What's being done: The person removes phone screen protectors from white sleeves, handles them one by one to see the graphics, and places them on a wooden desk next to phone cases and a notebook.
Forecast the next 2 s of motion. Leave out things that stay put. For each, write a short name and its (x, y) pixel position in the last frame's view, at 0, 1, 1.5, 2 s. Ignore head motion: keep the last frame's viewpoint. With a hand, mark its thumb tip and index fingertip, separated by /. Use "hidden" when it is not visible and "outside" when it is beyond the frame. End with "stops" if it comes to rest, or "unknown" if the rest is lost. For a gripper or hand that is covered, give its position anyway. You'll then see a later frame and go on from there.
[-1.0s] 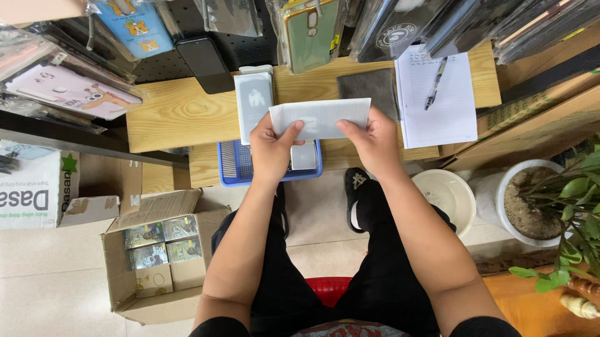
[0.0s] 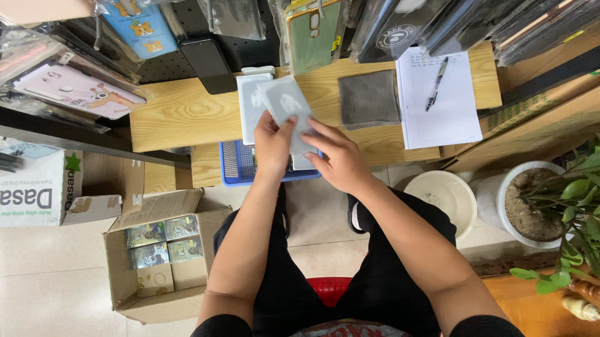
white screen protector sleeve: (291, 112) (255, 97) (259, 94) (318, 109)
stack of white sleeves: (253, 107) (259, 103) (262, 100) (320, 113)
left hand: (293, 121)/(289, 116) (273, 127)/(243, 98) (278, 128)/(248, 95) (337, 140)/(292, 108)
right hand: (310, 154)/(300, 139) (311, 166)/(305, 157) (314, 163)/(310, 153) (326, 129)/(334, 114)

